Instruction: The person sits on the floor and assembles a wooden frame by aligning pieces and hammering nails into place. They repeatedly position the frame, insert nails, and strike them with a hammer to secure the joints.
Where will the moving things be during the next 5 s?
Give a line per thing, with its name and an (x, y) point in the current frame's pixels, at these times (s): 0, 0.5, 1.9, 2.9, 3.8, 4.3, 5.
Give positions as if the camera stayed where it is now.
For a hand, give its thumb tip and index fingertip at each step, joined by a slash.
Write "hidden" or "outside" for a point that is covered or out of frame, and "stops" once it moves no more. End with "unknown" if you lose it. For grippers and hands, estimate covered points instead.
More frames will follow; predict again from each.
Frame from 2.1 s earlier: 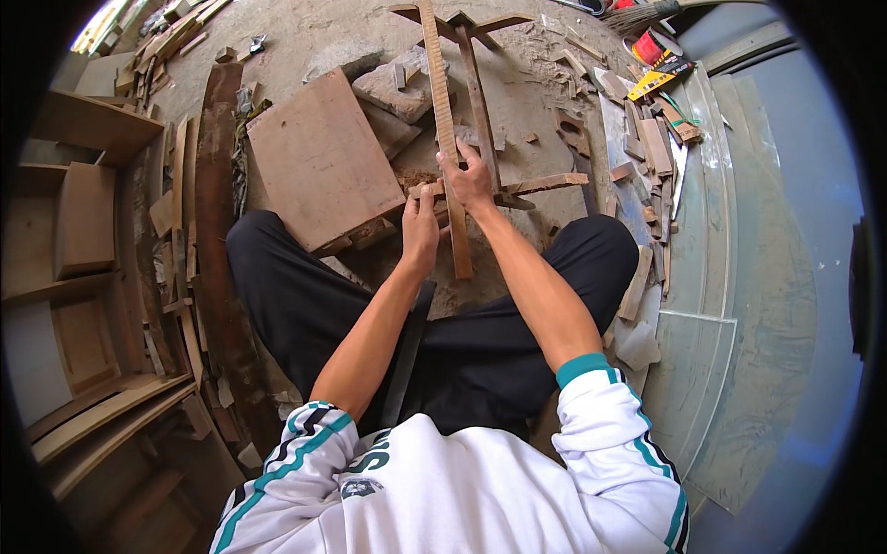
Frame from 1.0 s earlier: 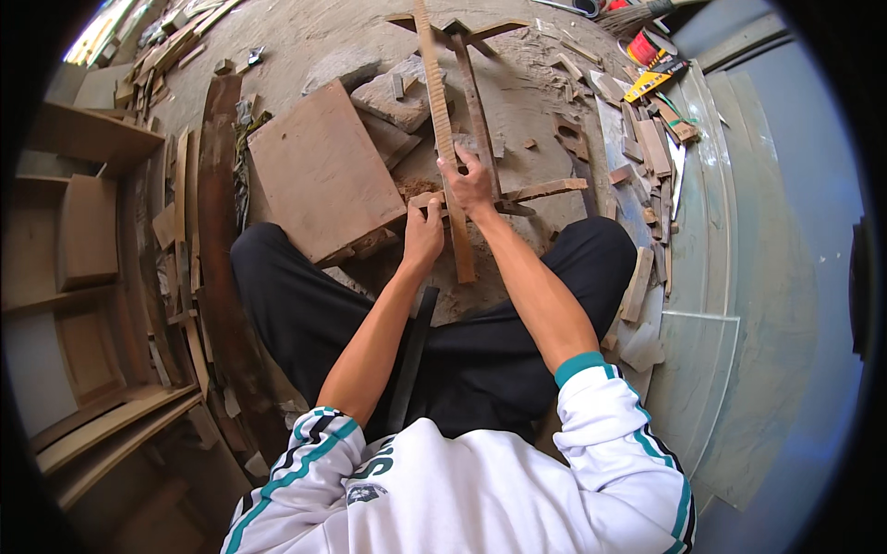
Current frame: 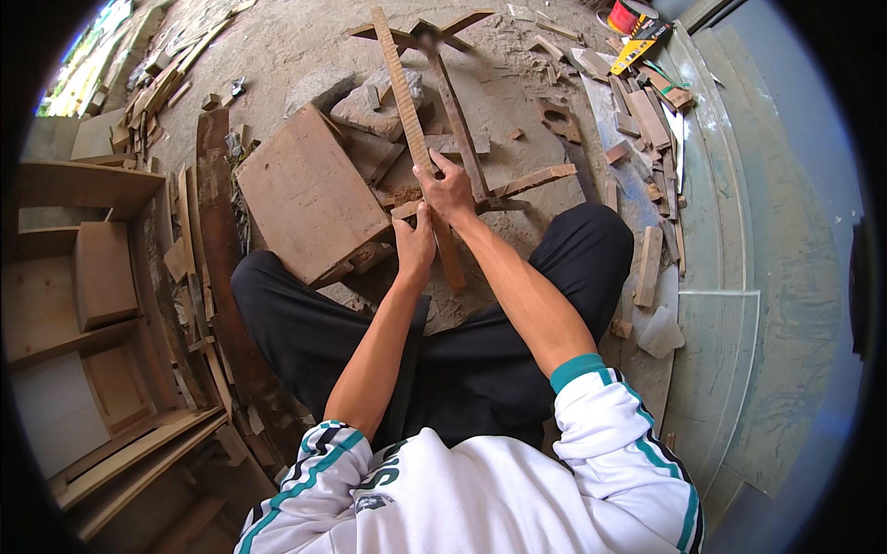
left hand: (423, 205)/(420, 204) (424, 205)/(416, 202) (432, 212)/(423, 205) (438, 212)/(424, 206) stops

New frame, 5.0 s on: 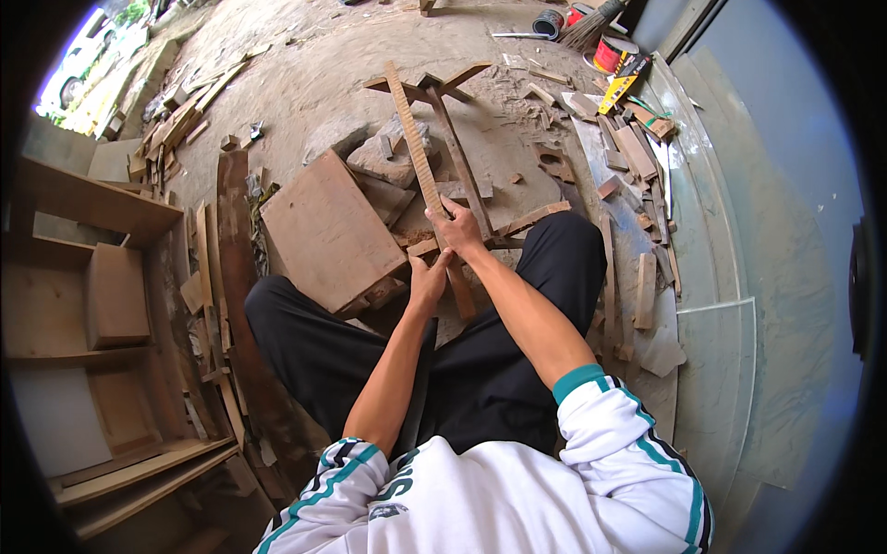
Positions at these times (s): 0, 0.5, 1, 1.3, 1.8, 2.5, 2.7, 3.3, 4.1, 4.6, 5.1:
long light wooden slat: (425, 180) (421, 181) (423, 188) (420, 187) (421, 185) (424, 186) (425, 185) (475, 141) (472, 145) (492, 149) (506, 146)
left hand: (450, 249)/(426, 246) (440, 251)/(427, 246) (441, 251)/(424, 249) (439, 252)/(425, 250) (441, 250)/(425, 247) (445, 250)/(430, 246) (444, 249)/(431, 247) (443, 252)/(431, 261) (419, 220)/(406, 219) (438, 226)/(413, 228) (436, 203)/(410, 196)
right hand: (428, 212)/(442, 197) (428, 208)/(436, 197) (437, 206)/(437, 197) (436, 207)/(435, 200) (435, 207)/(436, 199) (423, 221)/(439, 195) (425, 219)/(439, 196) (521, 189)/(515, 154) (507, 191)/(514, 163) (532, 185)/(542, 189) (549, 206)/(579, 177)

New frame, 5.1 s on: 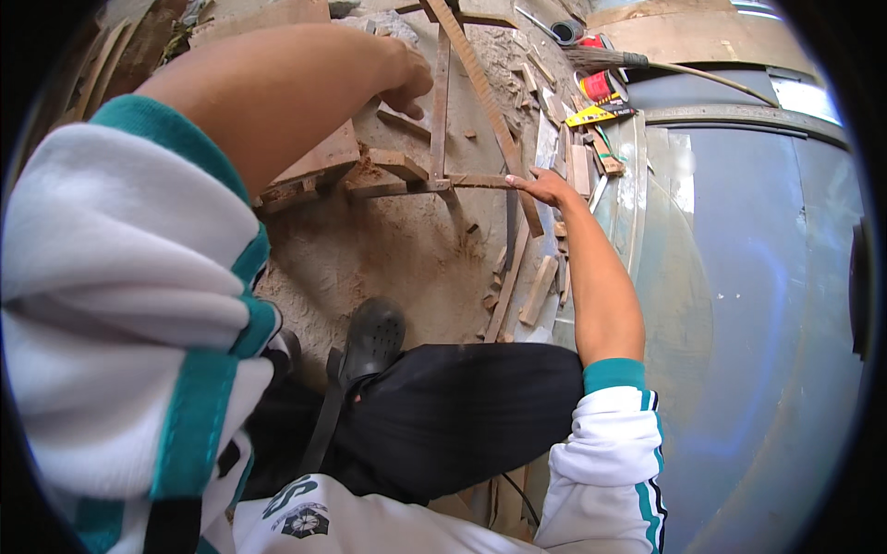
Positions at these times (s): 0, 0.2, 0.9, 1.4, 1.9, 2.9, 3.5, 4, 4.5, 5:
long light wooden slat: (488, 105) (500, 107) (492, 103) (493, 106) (535, 159) (516, 187) stops
wooden frame with crossed ends: (441, 97) (441, 97) (450, 107) (459, 107) (440, 97) (440, 123) (452, 127) (462, 146) (457, 159) (454, 164)
small metal nail: hidden hidden hidden hidden hidden hidden (500, 207) (496, 234) stops
left hand: (420, 117)/(391, 96) (424, 125)/(396, 108) (403, 187)/(386, 155) (407, 188)/(405, 140) (424, 201)/(423, 158) (424, 236)/(378, 209) (420, 203)/(379, 193) (414, 253)/(388, 206) (422, 264)/(384, 207) (427, 270)/(392, 210)
right hand: (505, 180)/(535, 169) (510, 209)/(534, 193) (504, 207)/(540, 183) (518, 182)/(530, 165) (512, 228)/(523, 225) (471, 224)/(483, 193) (494, 232)/(499, 217) (488, 261)/(495, 246) (489, 266)/(495, 249) (492, 267)/(495, 249)

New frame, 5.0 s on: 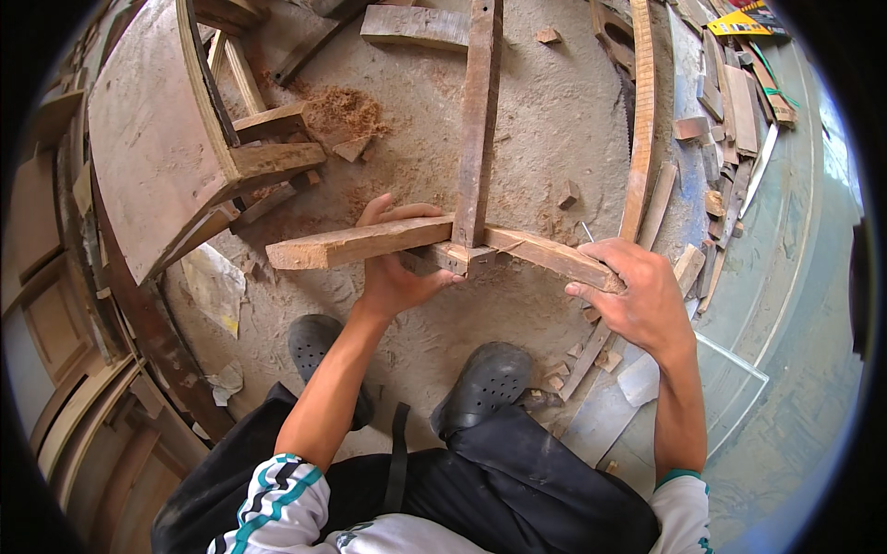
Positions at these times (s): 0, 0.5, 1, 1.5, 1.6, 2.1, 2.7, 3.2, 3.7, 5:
long light wooden slat: (643, 118) (643, 118) (643, 118) (643, 118) (643, 118) (643, 118) (643, 118) (643, 118) (643, 118) (660, 106)
wooden frame with crossed ends: (481, 94) (476, 98) (481, 103) (460, 87) (470, 80) (472, 53) (472, 53) (472, 53) (475, 34) (444, 35)
small metal nail: (588, 233) (579, 235) (590, 230) (635, 223) (640, 243) (650, 231) (658, 221) hidden hidden hidden
left hand: (468, 280)/(389, 195) (455, 274)/(387, 200) (437, 268)/(430, 208) (428, 251)/(425, 195) (428, 244)/(412, 190) (442, 298)/(422, 282) (515, 311)/(524, 299) (646, 160)/(643, 124) (501, 29)/outside (520, 77)/(521, 13)
right hand: (574, 291)/(587, 255) (562, 294)/(580, 257) (559, 300)/(584, 244) (648, 221)/(635, 211) (658, 238)/(645, 234) (702, 238)/(694, 229) (669, 228)/(665, 218) (662, 177)/(654, 173) (530, 175)/(565, 166) (639, 97)/(671, 75)

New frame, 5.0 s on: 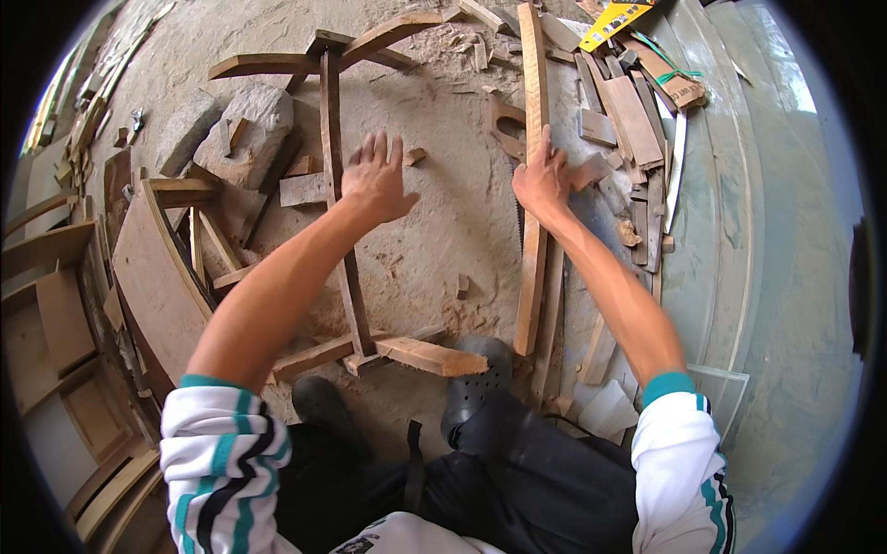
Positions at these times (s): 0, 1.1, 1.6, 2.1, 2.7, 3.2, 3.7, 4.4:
small metal nail: hidden hidden hidden hidden (495, 71) (474, 79) (484, 56) (495, 29)
left hand: (407, 193)/(394, 135) (415, 204)/(397, 145) (421, 208)/(396, 146) stops
right hand: (523, 162)/(549, 124) (475, 82)/(475, 79) (477, 74)/(481, 72) (480, 65)/(483, 52) (482, 73)/(484, 69) (480, 78)/(483, 77) (520, 26)/(513, 19) (501, 38)/(505, 39)

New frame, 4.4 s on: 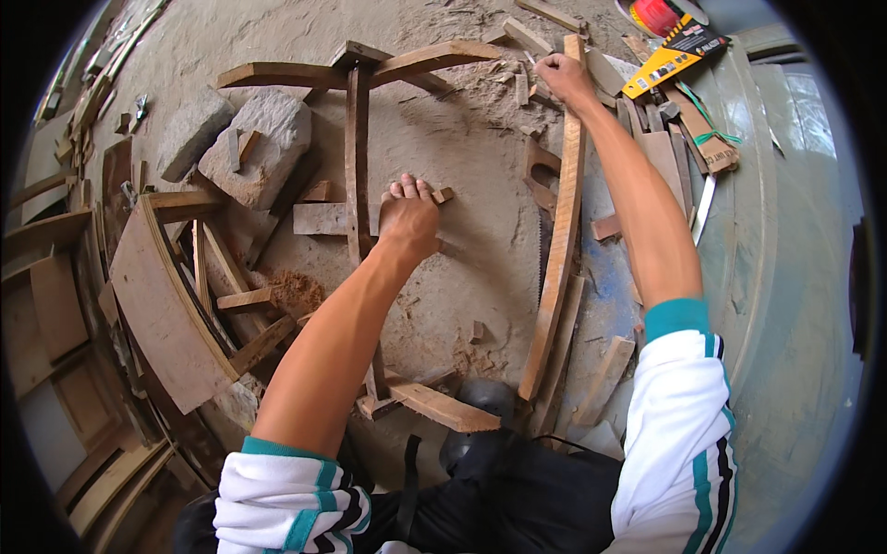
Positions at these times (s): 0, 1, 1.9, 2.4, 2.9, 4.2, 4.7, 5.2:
small metal nail: (531, 58) (589, 322) hidden hidden hidden hidden hidden hidden
left hand: (437, 247)/(417, 180) (433, 237)/(419, 171) (436, 243)/(416, 179) (435, 245)/(432, 182) (442, 235)/(430, 173) (446, 245)/(444, 242) (574, 277)/(569, 261) (606, 430)/(608, 425)
right hand: (537, 70)/(540, 70) (601, 322)/(599, 322) (535, 244)/(566, 235) (609, 238)/(609, 231) (600, 236)/(603, 234) (586, 292)/(596, 307) (577, 330)/(587, 329) (511, 484)/(519, 485)

